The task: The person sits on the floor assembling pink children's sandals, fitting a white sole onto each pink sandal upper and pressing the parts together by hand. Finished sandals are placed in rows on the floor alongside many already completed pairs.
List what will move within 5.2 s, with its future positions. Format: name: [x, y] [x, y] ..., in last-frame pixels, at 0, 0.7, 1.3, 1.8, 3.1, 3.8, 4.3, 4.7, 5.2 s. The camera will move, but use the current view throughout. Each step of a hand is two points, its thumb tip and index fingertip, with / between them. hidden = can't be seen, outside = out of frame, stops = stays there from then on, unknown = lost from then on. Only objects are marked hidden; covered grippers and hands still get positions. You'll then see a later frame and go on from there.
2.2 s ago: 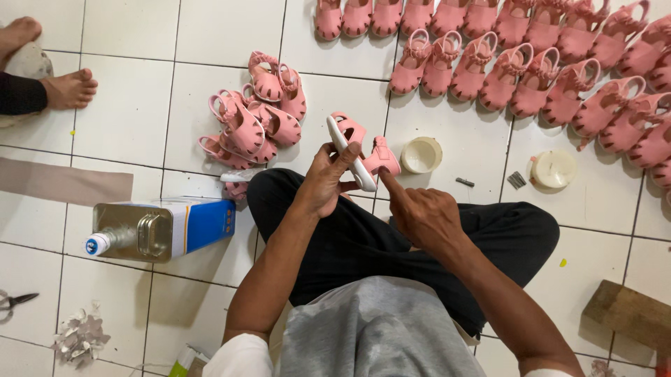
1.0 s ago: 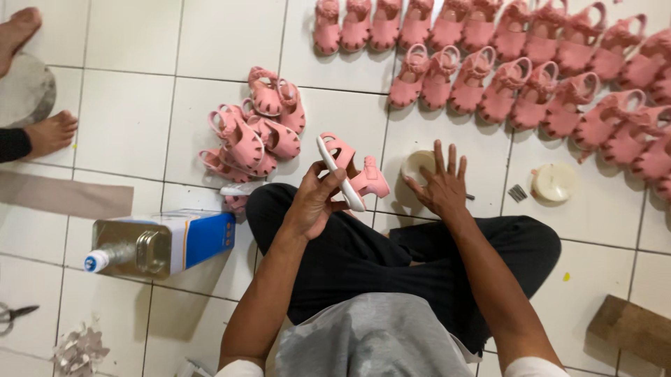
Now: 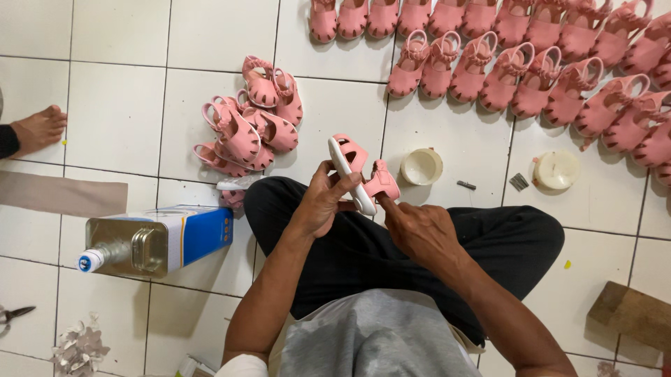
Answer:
pink child's sandal with white sole: [360, 176] [361, 174] [350, 171] [360, 176] [364, 186] [376, 203] [358, 109] [359, 84] [373, 63]
small cream plastic cup: [421, 167] [421, 167] [421, 167] [421, 167] [421, 167] [421, 167] [421, 167] [421, 167] [406, 147]
left hand: [353, 175]/[350, 162] [354, 173]/[350, 162] [342, 172]/[341, 161] [353, 176]/[347, 163] [359, 185]/[350, 168] [379, 193]/[375, 180] [356, 139]/[331, 130] [377, 114]/[337, 79] [382, 92]/[354, 55]
right hand: [389, 216]/[381, 192] [391, 220]/[383, 198] [407, 182]/[420, 177] [395, 223]/[385, 190] [393, 226]/[389, 206] [386, 212]/[372, 175] [383, 113]/[362, 79] [418, 196]/[444, 149] [408, 189]/[430, 147]

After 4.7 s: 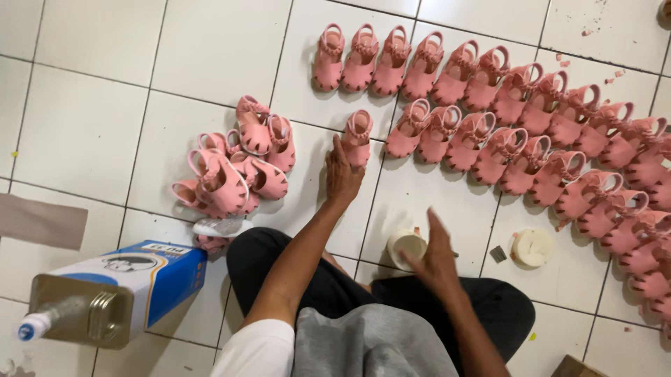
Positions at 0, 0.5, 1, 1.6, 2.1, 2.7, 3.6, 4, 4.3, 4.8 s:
pink child's sandal with white sole: [356, 139] [374, 123] stops
pink child's sandal with white sole: [253, 126] [253, 126] [252, 120] [356, 226] [384, 302] [384, 246] [411, 261] [410, 262] [409, 284] [415, 289]
small cream plastic cup: [407, 248] [401, 227] stops
left hand: [369, 163]/[333, 124] [377, 143]/[354, 106] [260, 106]/[256, 98] [334, 197]/[336, 187] [362, 225]/[364, 219] [364, 215]/[369, 231] [395, 227]/[396, 248] [391, 228]/[388, 251] [395, 243]/[395, 260] [400, 250]/[398, 265]
right hand: [401, 252]/[432, 210] [391, 242]/[418, 205] [405, 242]/[433, 210] [395, 224]/[434, 182] [396, 263]/[425, 219] [387, 257]/[407, 235] [397, 251]/[413, 252] [401, 274]/[426, 265] [410, 271]/[459, 256] [414, 265]/[467, 256]

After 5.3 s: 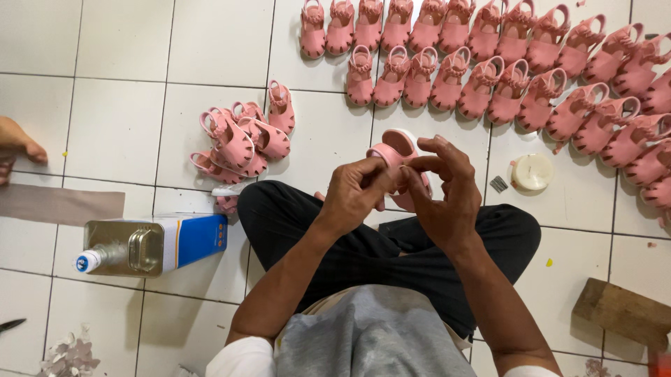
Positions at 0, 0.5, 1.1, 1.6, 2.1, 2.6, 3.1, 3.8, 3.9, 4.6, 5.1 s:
pink child's sandal with white sole: [402, 168] [410, 173] [408, 176] [407, 181] [408, 179] [407, 170] [400, 176] [374, 180] [371, 178] [384, 213] [388, 216]
left hand: [394, 172]/[397, 184] [398, 171]/[403, 182] [396, 164]/[396, 166] [408, 181]/[407, 182] [401, 184]/[401, 176] [400, 183]/[400, 173] [405, 202]/[385, 163] [375, 214]/[374, 175] [372, 214]/[374, 172] [380, 246]/[397, 201] [380, 247]/[400, 206]
right hand: [405, 172]/[439, 142] [413, 185]/[437, 165] [398, 219]/[404, 212] [416, 197]/[453, 162] [428, 185]/[471, 157] [406, 194]/[438, 151] [414, 185]/[447, 148] [390, 177]/[396, 148] [392, 180]/[397, 151] [429, 205]/[410, 194] [425, 201]/[409, 192]

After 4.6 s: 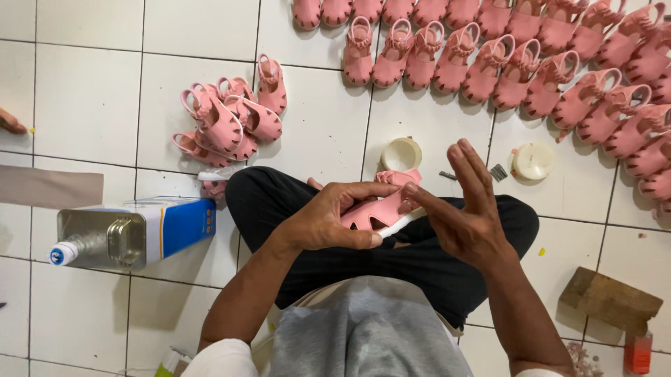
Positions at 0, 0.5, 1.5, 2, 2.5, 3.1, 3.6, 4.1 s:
pink child's sandal with white sole: [383, 206] [387, 209] [385, 195] [373, 176] [354, 146] [346, 146] [353, 164] [360, 167]
left hand: [377, 241]/[396, 192] [378, 243]/[399, 198] [377, 198]/[373, 165] [347, 157]/[354, 128] [334, 125]/[345, 115] [314, 122]/[339, 106] [324, 141]/[346, 122] [339, 143]/[352, 124]
right hand: [430, 197]/[410, 187] [426, 193]/[409, 186] [407, 196]/[411, 157] [414, 176]/[430, 123] [399, 164]/[406, 140] [396, 182]/[402, 176] [394, 212]/[381, 194] [389, 210]/[381, 203]

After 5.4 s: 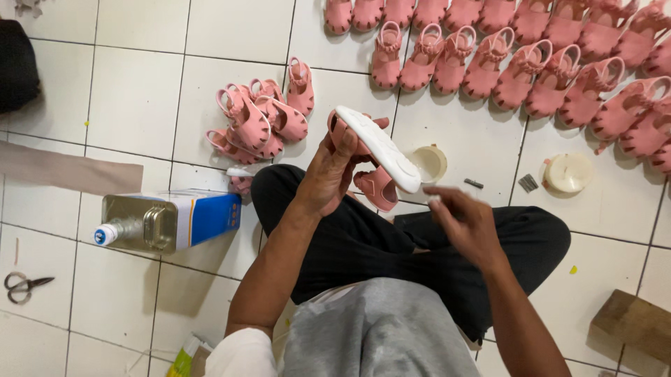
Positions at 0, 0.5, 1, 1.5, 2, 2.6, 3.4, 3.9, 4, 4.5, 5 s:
pink child's sandal with white sole: [373, 157] [391, 167] [399, 171] [408, 177] [384, 148] [299, 12] [311, 7] stops
pink child's sandal with white sole: [300, 87] [300, 87] [300, 87] [300, 87] [300, 87] [301, 88] [301, 89] [360, 83] [376, 98] [390, 179] [403, 173]
left hand: [347, 134]/[366, 117] [375, 141]/[386, 124] [374, 146]/[387, 142] [406, 213]/[409, 185] [387, 170]/[367, 133] [327, 26]/[278, 9] [319, 87]/[306, 70] [358, 93]/[359, 89] [371, 110]/[375, 104] [400, 166]/[397, 165] [409, 155]/[406, 164]
right hand: [429, 207]/[427, 193] [417, 208]/[408, 199] [414, 200]/[436, 177] [433, 166]/[463, 122] [438, 137]/[474, 92] [495, 180]/[527, 159] [459, 172]/[492, 136] [441, 157]/[472, 110] [428, 148]/[459, 100] [408, 171]/[429, 139] [412, 170]/[437, 138]

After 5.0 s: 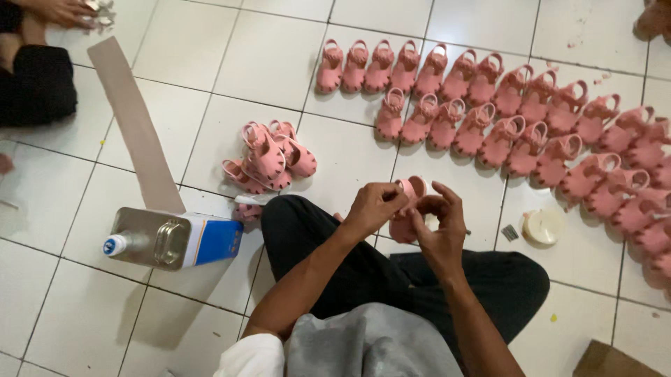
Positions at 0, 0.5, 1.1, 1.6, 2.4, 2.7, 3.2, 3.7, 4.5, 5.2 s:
pink child's sandal with white sole: [407, 209] [426, 199] [431, 197] [434, 197] [426, 199] [425, 195] [421, 199] [394, 208] [402, 218] [407, 228]
left hand: [408, 197]/[405, 206] [421, 186]/[420, 201] [423, 193]/[424, 206] [425, 198]/[425, 210] [415, 202]/[409, 210] [404, 194]/[404, 207] [414, 241]/[409, 206] [392, 240]/[388, 206] [402, 257]/[414, 219] [403, 269]/[417, 224]
right hand: [411, 210]/[434, 184] [422, 235]/[445, 224] [438, 218]/[473, 207] [439, 212]/[472, 208] [438, 211]/[477, 184] [414, 218]/[439, 199] [423, 213]/[444, 186] [414, 220]/[421, 198] [441, 255]/[420, 216] [446, 250]/[427, 215]

